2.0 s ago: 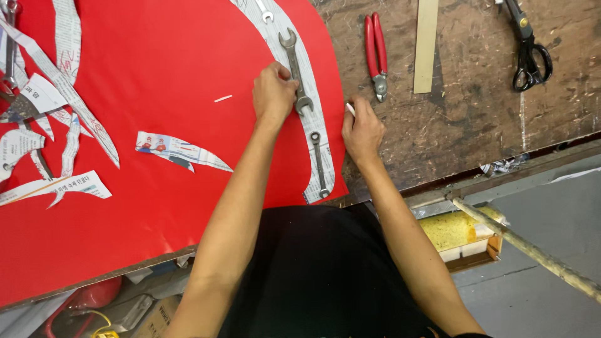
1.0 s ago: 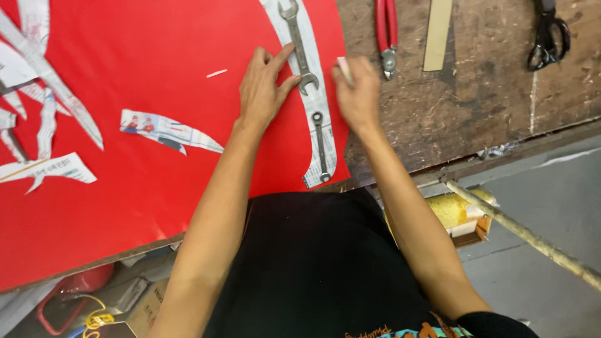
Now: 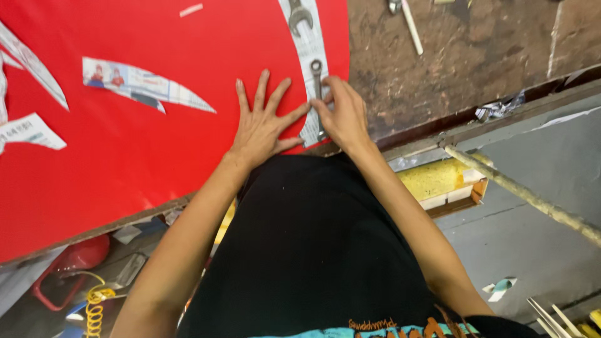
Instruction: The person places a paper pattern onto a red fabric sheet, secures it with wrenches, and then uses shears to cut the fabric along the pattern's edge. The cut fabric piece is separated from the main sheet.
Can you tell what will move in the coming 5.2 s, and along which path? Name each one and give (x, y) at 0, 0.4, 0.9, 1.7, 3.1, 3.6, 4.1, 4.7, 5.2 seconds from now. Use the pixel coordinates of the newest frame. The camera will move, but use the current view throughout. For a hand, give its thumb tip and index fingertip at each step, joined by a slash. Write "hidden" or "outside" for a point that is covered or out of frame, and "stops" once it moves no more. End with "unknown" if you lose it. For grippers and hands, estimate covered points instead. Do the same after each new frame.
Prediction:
long curved newspaper pattern: (310, 45) (310, 42) (308, 39) (307, 40) (307, 39) outside stops
left hand: (303, 143)/(309, 104) (301, 143)/(308, 105) (298, 150)/(309, 117) (301, 139)/(302, 99) (306, 141)/(305, 84) (305, 137)/(304, 78) (293, 151)/(309, 118) (288, 147)/(298, 130) (277, 63)/(277, 37)
right hand: (316, 102)/(323, 84) (311, 87)/(319, 73) (326, 127)/(342, 119) (334, 121)/(344, 108) (332, 109)/(336, 112) (330, 114)/(337, 93) (322, 140)/(326, 110) (333, 140)/(330, 120) (338, 95)/(340, 69)

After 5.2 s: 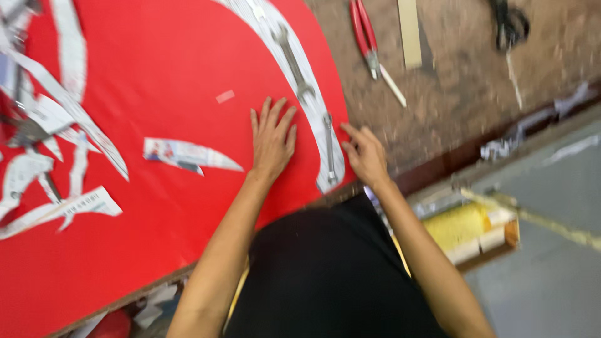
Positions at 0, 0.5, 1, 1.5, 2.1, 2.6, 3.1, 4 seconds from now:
long curved newspaper pattern: (301, 66) (301, 66) (301, 66) (301, 66) (301, 66) (301, 66) (301, 66) (281, 57)
small thin white stick: (224, 97) (228, 97) (232, 98) (236, 116) (241, 139) stops
left hand: (293, 127)/(291, 108) (255, 33)/(238, 8) outside unknown
right hand: (346, 145)/(344, 125) (330, 85)/(327, 66) (308, 40)/(305, 21) (324, 79)/(321, 60) (345, 162)/(345, 138) (348, 178)/(353, 154) (341, 133)/(342, 116) (277, 32)/(281, 12)

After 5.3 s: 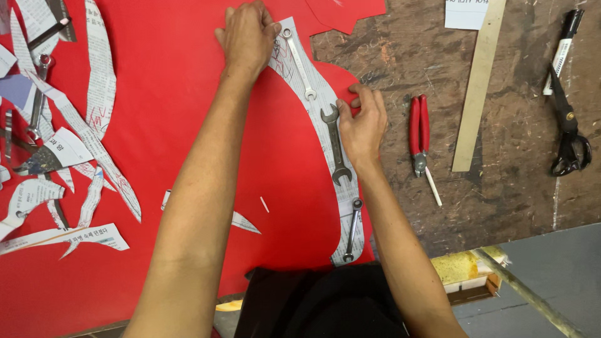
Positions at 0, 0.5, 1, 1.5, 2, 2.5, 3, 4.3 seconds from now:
shiny silver combination wrench: (299, 65) (299, 65) (294, 60) (285, 63) (288, 66) hidden hidden hidden
black tailor's shears: (567, 120) (567, 120) (567, 120) (567, 120) (567, 120) hidden hidden (328, 307)
left hand: (281, 21)/(271, 25) (266, 23)/(248, 3) (257, 32)/(247, 6) (253, 32)/(247, 7) (324, 196)/(319, 169) (334, 263)/(340, 226) (321, 268)/(333, 231) (330, 262)/(352, 254)
right hand: (340, 104)/(350, 90) (338, 98)/(345, 79) (306, 88)/(305, 68) (312, 79)/(311, 61) (486, 174)/(492, 165) unknown

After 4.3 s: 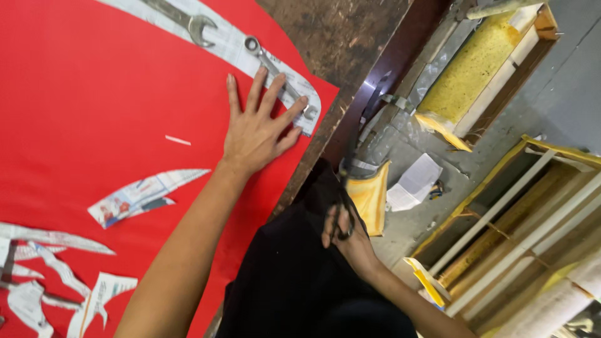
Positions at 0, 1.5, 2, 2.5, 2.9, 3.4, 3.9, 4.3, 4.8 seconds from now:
black tailor's shears: (346, 174) (289, 192) (291, 186) (296, 182) (301, 185) (299, 183) (305, 180) (314, 177) (322, 169)
right hand: (338, 214)/(328, 213) (277, 225)/(269, 214) (277, 217)/(270, 205) (283, 215)/(278, 204) (288, 217)/(284, 205) (283, 217)/(281, 205) (290, 215)/(288, 203) (304, 213)/(300, 200) (317, 209)/(313, 197)

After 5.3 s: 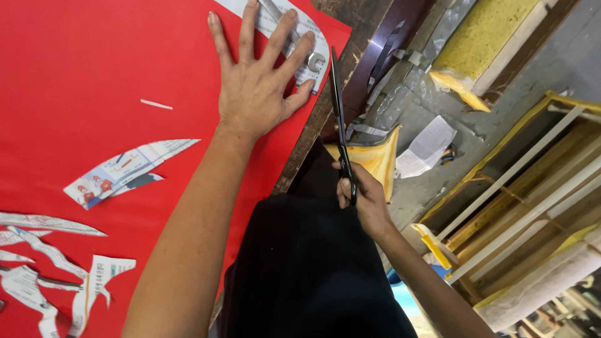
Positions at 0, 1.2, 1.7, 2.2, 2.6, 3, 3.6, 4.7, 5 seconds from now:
black tailor's shears: (341, 133) (364, 109) (370, 92) (374, 78) (377, 69) (376, 70) (379, 60) (354, 26) (347, 17)
left hand: (305, 84)/(306, 41) (305, 82)/(306, 41) (311, 80)/(305, 34) (313, 80)/(304, 34) (316, 83)/(305, 35) (291, 43)/outside (297, 51)/outside (299, 50)/outside (301, 48)/outside
right hand: (342, 179)/(335, 165) (379, 155)/(369, 143) (390, 137)/(379, 125) (401, 122)/(390, 108) (409, 113)/(395, 98) (415, 111)/(395, 96) (414, 102)/(396, 88) (393, 71)/(378, 63) (385, 61)/(371, 55)

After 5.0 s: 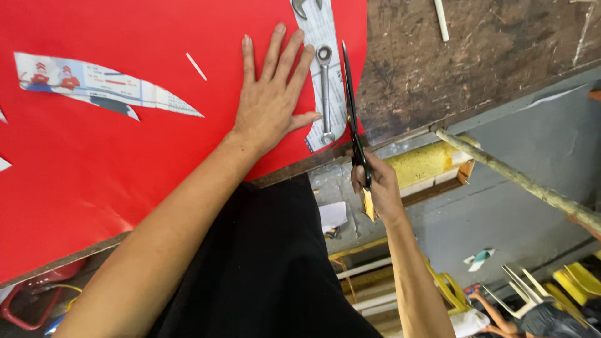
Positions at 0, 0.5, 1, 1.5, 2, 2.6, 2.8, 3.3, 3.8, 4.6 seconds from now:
black tailor's shears: (354, 124) (355, 115) (354, 104) (355, 95) (353, 75) (351, 65) (350, 53) (351, 46) (350, 32) (352, 1)
left hand: (318, 120)/(308, 47) (320, 122)/(310, 48) (321, 120)/(311, 46) (320, 121)/(311, 47) (320, 121)/(311, 47) (320, 110)/(308, 47) (295, 23)/outside outside outside outside
right hand: (356, 168)/(349, 155) (357, 160)/(351, 147) (356, 151)/(349, 138) (356, 138)/(348, 128) (356, 124)/(349, 114) (354, 113)/(346, 104) (354, 106)/(346, 96) (355, 97)/(348, 88) (355, 85)/(348, 75) (363, 58)/(354, 48)

